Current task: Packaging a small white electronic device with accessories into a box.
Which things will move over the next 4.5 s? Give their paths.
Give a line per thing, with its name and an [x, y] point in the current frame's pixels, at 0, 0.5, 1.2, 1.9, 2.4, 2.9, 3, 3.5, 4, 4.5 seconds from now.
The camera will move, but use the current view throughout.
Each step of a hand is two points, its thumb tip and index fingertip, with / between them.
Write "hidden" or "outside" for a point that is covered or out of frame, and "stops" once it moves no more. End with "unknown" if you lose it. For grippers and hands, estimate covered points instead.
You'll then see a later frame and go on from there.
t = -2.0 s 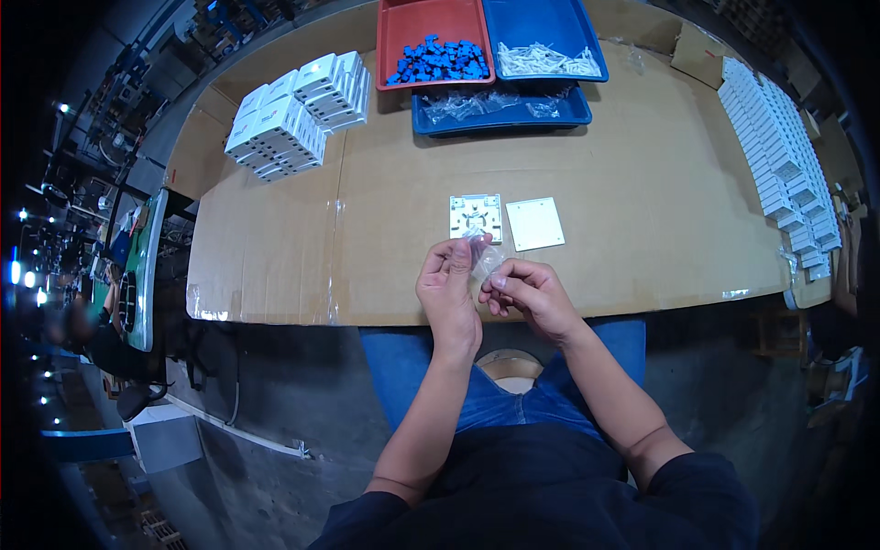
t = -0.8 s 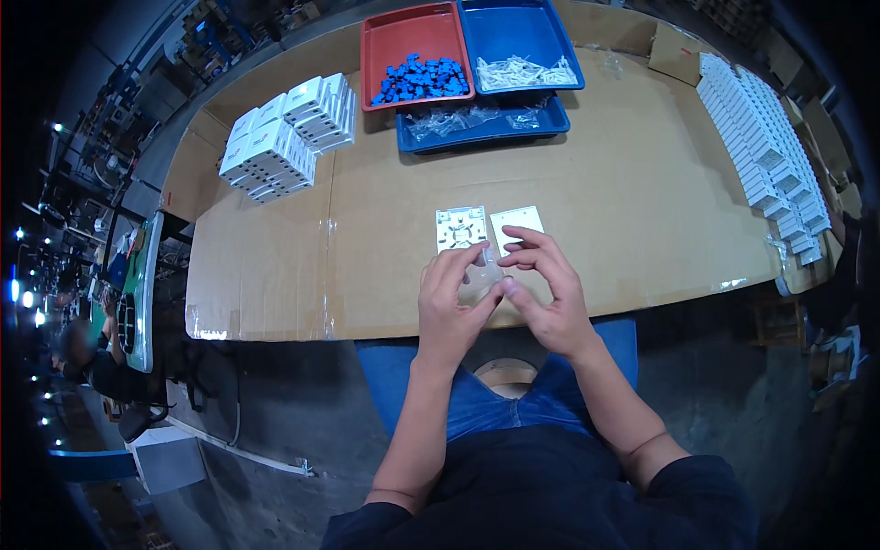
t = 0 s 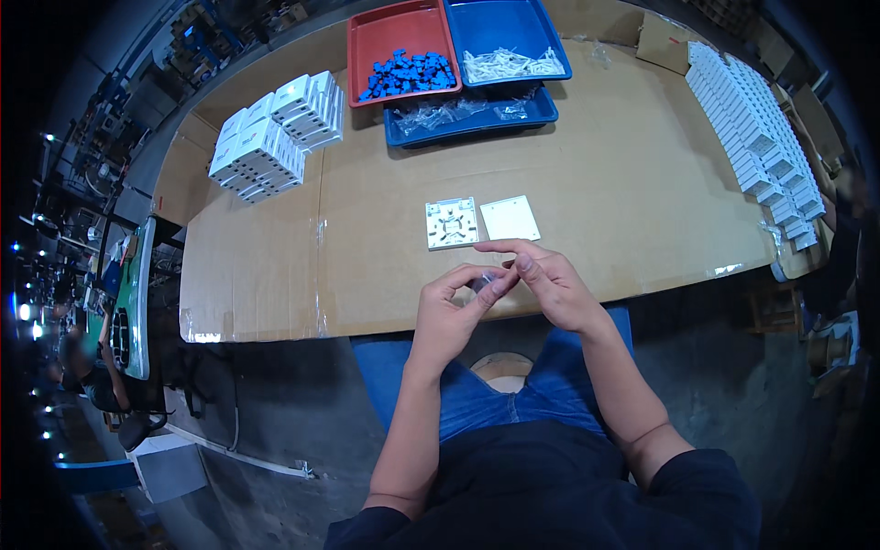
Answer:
small clear zip bag: [484, 283] [484, 277] [484, 271] [488, 269] [480, 265] [482, 270] [486, 269] [487, 274] stops
small metal screw: hidden hidden hidden hidden [509, 211] [484, 246] [486, 250] hidden hidden hidden
left hand: [504, 287]/[503, 270] [504, 282]/[517, 279] [464, 251]/[500, 247] [471, 256]/[504, 247] [457, 246]/[497, 242] [462, 247]/[493, 247] [465, 246]/[494, 246] [469, 250]/[496, 245] [465, 254]/[507, 257] [469, 256]/[508, 258]
right hand: [516, 258]/[491, 279] [500, 294]/[500, 306] [529, 53]/[525, 51] [528, 50]/[530, 50] [518, 204]/[511, 197] [492, 244]/[488, 235] [494, 249]/[490, 241] [478, 257]/[489, 267] [520, 125]/[515, 129] [535, 71]/[531, 66]

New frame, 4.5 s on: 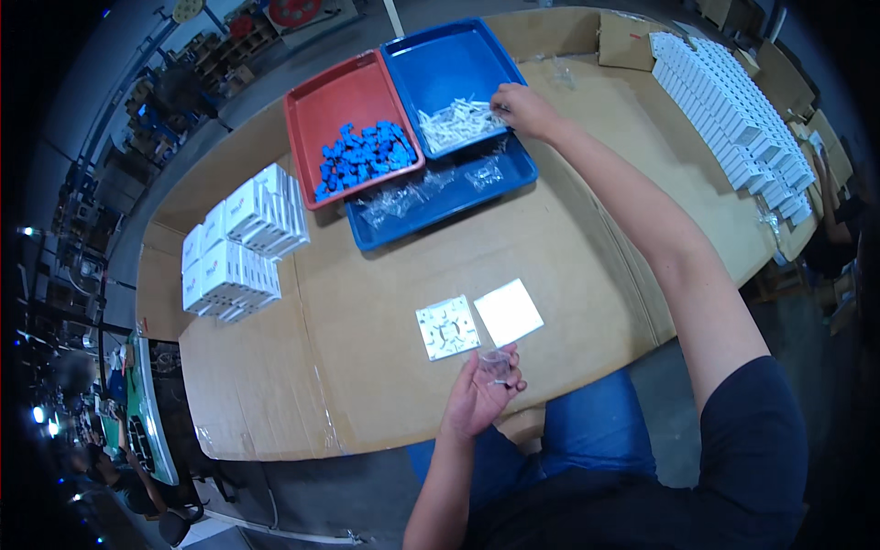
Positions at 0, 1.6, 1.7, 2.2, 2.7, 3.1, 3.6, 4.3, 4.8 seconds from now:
small clear zip bag: [495, 367] [503, 364] [504, 369] [510, 371] [505, 388] [511, 364] [501, 369] [490, 370] [498, 354]
white wall anchor: hidden [509, 356] [508, 359] [505, 378] [505, 392] [508, 378] [501, 382] [492, 383] [498, 368]
small metal screw: hidden hidden hidden hidden hidden hidden hidden [470, 63] [522, 318]
left hand: [469, 350]/[511, 343] [478, 349]/[513, 342] [482, 346]/[516, 344] [491, 349]/[521, 349] [492, 360]/[520, 357] [481, 346]/[528, 344] [475, 351]/[521, 345] [466, 352]/[508, 343] [474, 342]/[513, 330]
right hand: [498, 112]/[492, 107] [520, 349]/[518, 341] [521, 353]/[515, 346] [509, 362]/[505, 365] [508, 369]/[503, 367] [509, 112]/[507, 113] [493, 100]/[495, 98] [485, 54]/[479, 60] [528, 310]/[522, 303]

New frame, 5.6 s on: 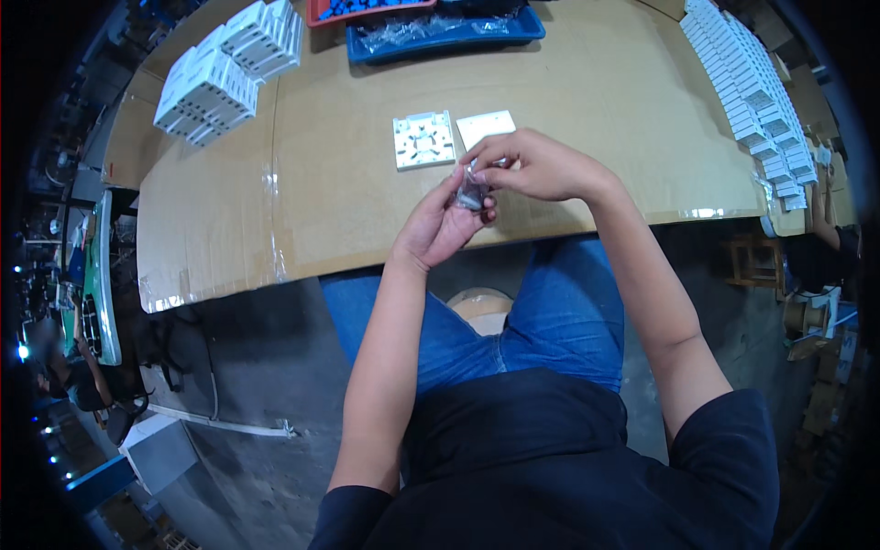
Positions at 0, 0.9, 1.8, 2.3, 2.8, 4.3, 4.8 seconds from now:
white wall anchor: hidden hidden outside [528, 120] [483, 156] [468, 206] [475, 205]
left hand: [451, 168]/[480, 168] [446, 173]/[492, 176] [458, 173]/[502, 176] [435, 165]/[491, 165] [447, 169]/[489, 171] [449, 175]/[494, 178] [458, 178]/[499, 178]
right hand: [481, 176]/[471, 176] [489, 71]/[483, 80] outside [525, 120]/[522, 108] [494, 157]/[487, 146] [476, 55]/[469, 59] outside

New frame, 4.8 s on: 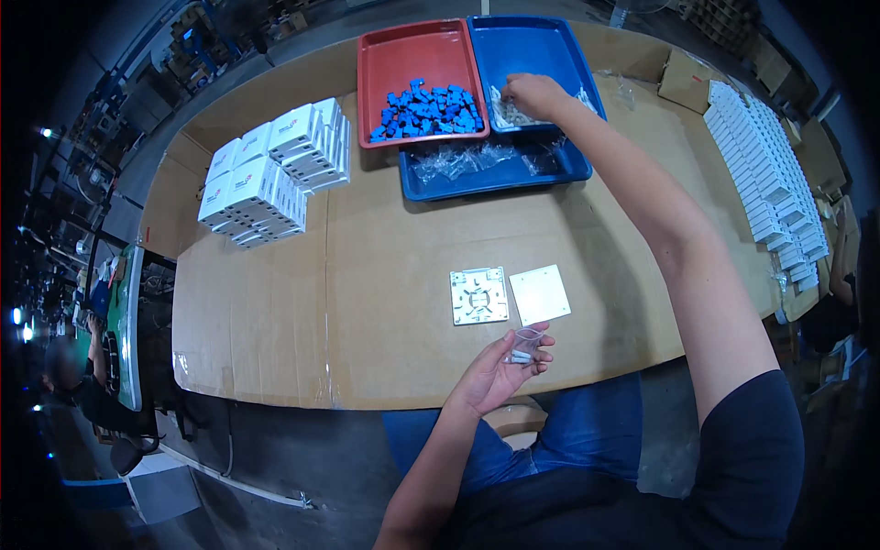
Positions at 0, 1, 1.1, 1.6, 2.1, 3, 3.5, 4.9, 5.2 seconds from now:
small clear zip bag: [524, 346] [511, 345] [514, 343] [518, 345] [521, 349] [516, 356] [527, 365] [542, 400] [537, 403]
thin clear splice sleeve: hidden [560, 97] [563, 162] [556, 314] [523, 332] hidden hidden hidden hidden
left hand: [507, 330]/[543, 327] [490, 329]/[526, 326] [490, 327]/[527, 324] [496, 327]/[534, 328] [507, 331]/[536, 331] [515, 355]/[516, 344] [509, 359]/[510, 345] [533, 400]/[531, 386] [526, 396]/[531, 393]
right hand: [517, 99]/[506, 99] [566, 100]/[563, 90] [574, 164]/[572, 153] [580, 306]/[579, 299] [533, 341]/[529, 338] [536, 360]/[542, 333] [541, 358]/[540, 346] [543, 392]/[545, 380] [544, 403]/[552, 398]

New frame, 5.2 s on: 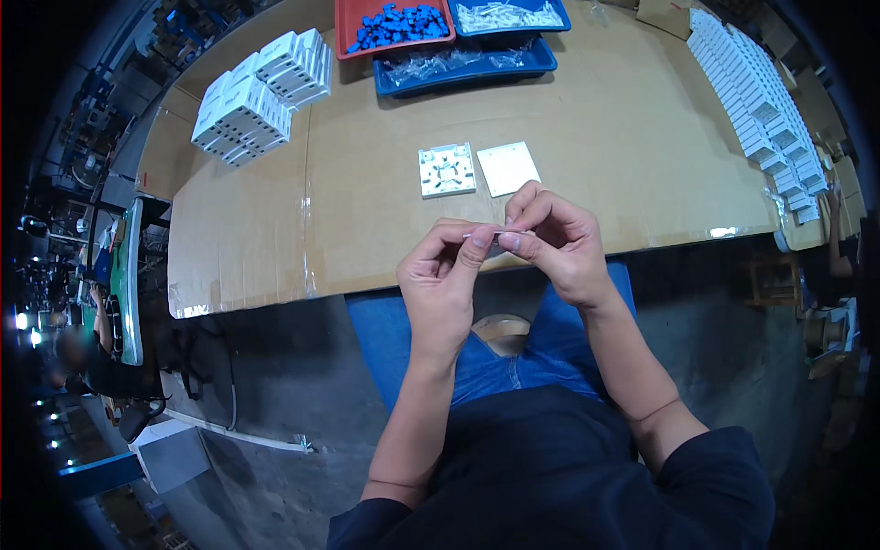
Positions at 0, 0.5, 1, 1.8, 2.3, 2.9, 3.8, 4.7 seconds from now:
small clear zip bag: [496, 242] [483, 237] [492, 241] [497, 236] [486, 238] [487, 233] [486, 241] [453, 178]
left hand: [483, 232]/[491, 232] [442, 224]/[480, 226] [465, 238]/[467, 227] [476, 238]/[474, 233] [474, 240]/[465, 221] [472, 239]/[460, 223] [470, 243]/[476, 237] [439, 187]/[437, 179]
right hand: [505, 242]/[513, 236] [508, 238]/[503, 231] [523, 241]/[510, 209] [503, 242]/[497, 222] [506, 232]/[498, 209] [501, 228]/[488, 222] [503, 233]/[493, 231] [474, 184]/[467, 177]

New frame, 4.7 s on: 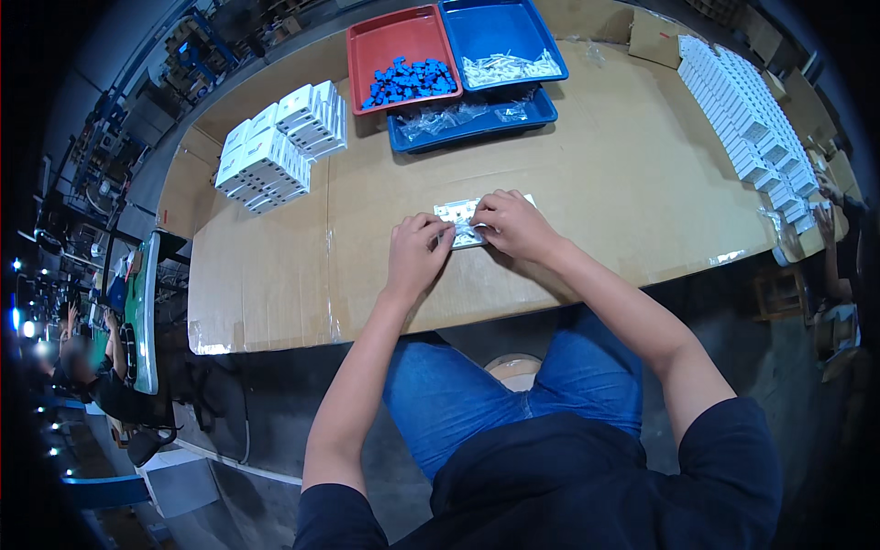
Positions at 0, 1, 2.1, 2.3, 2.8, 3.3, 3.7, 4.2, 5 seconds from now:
white square lid: [528, 202] [528, 202] [528, 202] [528, 202] [528, 202] [528, 202] [528, 202] [528, 202] [522, 230]
blue plastic connector: hidden hidden hidden [424, 35] outside [474, 154] [448, 213] [442, 215] [454, 201]
left hand: [452, 236]/[450, 229] [466, 255]/[456, 228] [466, 257]/[438, 213] [469, 256]/[442, 210] [464, 253]/[439, 209] [462, 250]/[437, 206] [462, 253]/[433, 207] [460, 255]/[434, 205] [455, 250]/[430, 206]
right hand: [484, 233]/[477, 226] [484, 222]/[481, 223] [447, 62]/[436, 56] [434, 44]/[430, 33] outside [478, 157]/[468, 145] [457, 222]/[453, 208] [449, 228]/[446, 213] [537, 249]/[532, 227]

